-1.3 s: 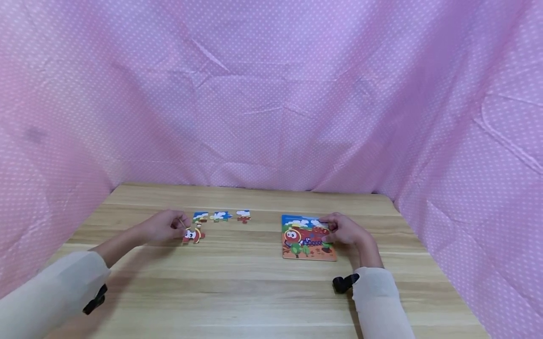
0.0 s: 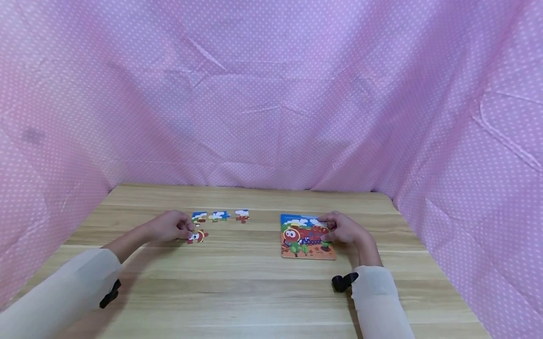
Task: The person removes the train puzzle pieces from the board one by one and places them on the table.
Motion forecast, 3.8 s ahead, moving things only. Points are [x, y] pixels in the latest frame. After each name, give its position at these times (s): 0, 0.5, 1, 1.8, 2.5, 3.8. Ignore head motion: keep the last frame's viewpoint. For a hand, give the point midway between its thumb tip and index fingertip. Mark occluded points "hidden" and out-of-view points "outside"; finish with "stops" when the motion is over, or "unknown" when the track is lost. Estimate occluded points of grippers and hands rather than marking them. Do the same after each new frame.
left hand: [187, 236] [196, 225] [241, 218] [288, 232] [301, 237] [302, 237]

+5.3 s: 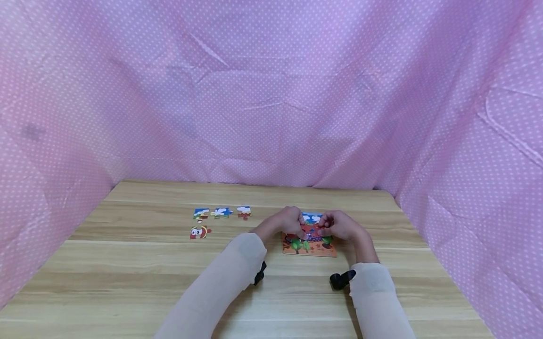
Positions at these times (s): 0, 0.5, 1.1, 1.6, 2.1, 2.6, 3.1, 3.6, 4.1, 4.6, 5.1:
red and purple puzzle piece: [309, 232] [308, 228] [302, 222] [284, 220] [262, 221] [238, 225] [223, 228] stops
left hand: [304, 234] [303, 228] [298, 220] [279, 217] [256, 218] [231, 222] [215, 225] stops

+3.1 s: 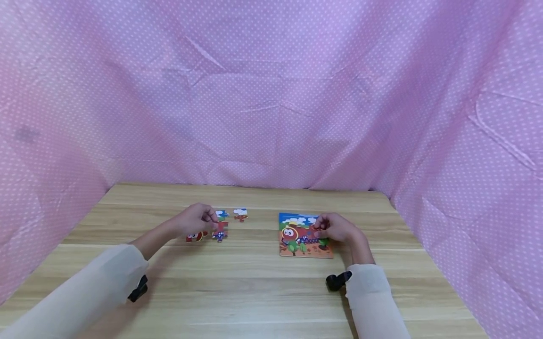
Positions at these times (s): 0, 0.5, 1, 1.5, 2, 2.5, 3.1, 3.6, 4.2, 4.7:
left hand: [211, 227] [211, 229] [208, 229] [210, 229] [211, 230] [225, 218] [268, 222] [296, 228] [311, 237] [313, 238]

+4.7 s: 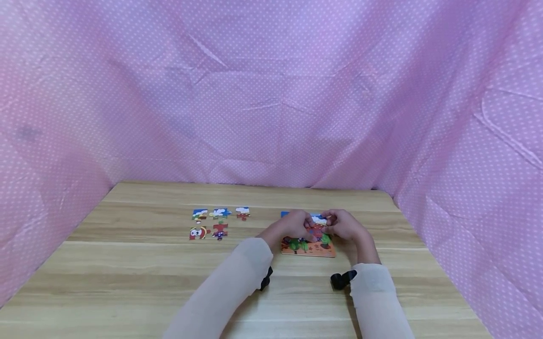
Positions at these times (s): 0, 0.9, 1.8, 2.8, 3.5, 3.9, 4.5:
red and green puzzle piece: [322, 234] [321, 233] [320, 231] [318, 229] [314, 224] [299, 219] [275, 220]
left hand: [315, 237] [314, 235] [311, 230] [313, 230] [307, 222] [293, 217] [265, 218]

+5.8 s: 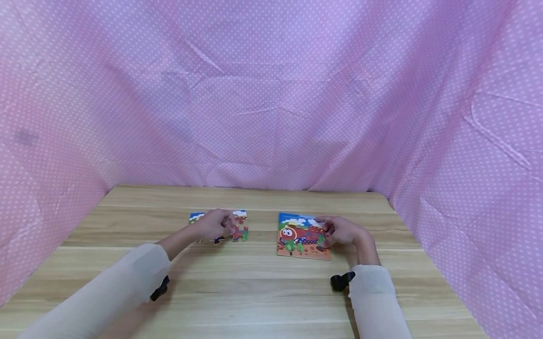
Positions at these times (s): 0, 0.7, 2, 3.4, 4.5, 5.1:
left hand: [229, 231] [231, 234] [238, 230] [274, 236] [294, 247] [293, 248]

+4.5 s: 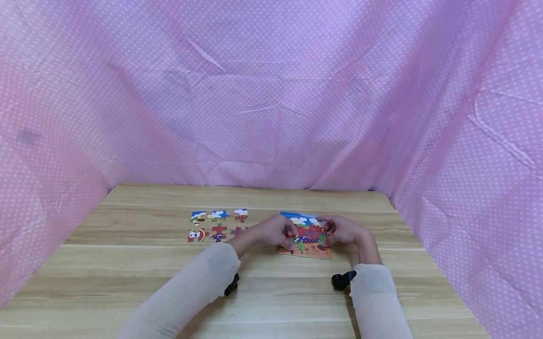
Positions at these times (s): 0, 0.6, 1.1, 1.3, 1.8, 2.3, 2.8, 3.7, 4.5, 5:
right hand: [319, 233] [319, 233] [319, 233] [319, 233] [319, 233] [319, 233] [319, 233] [313, 241] stops

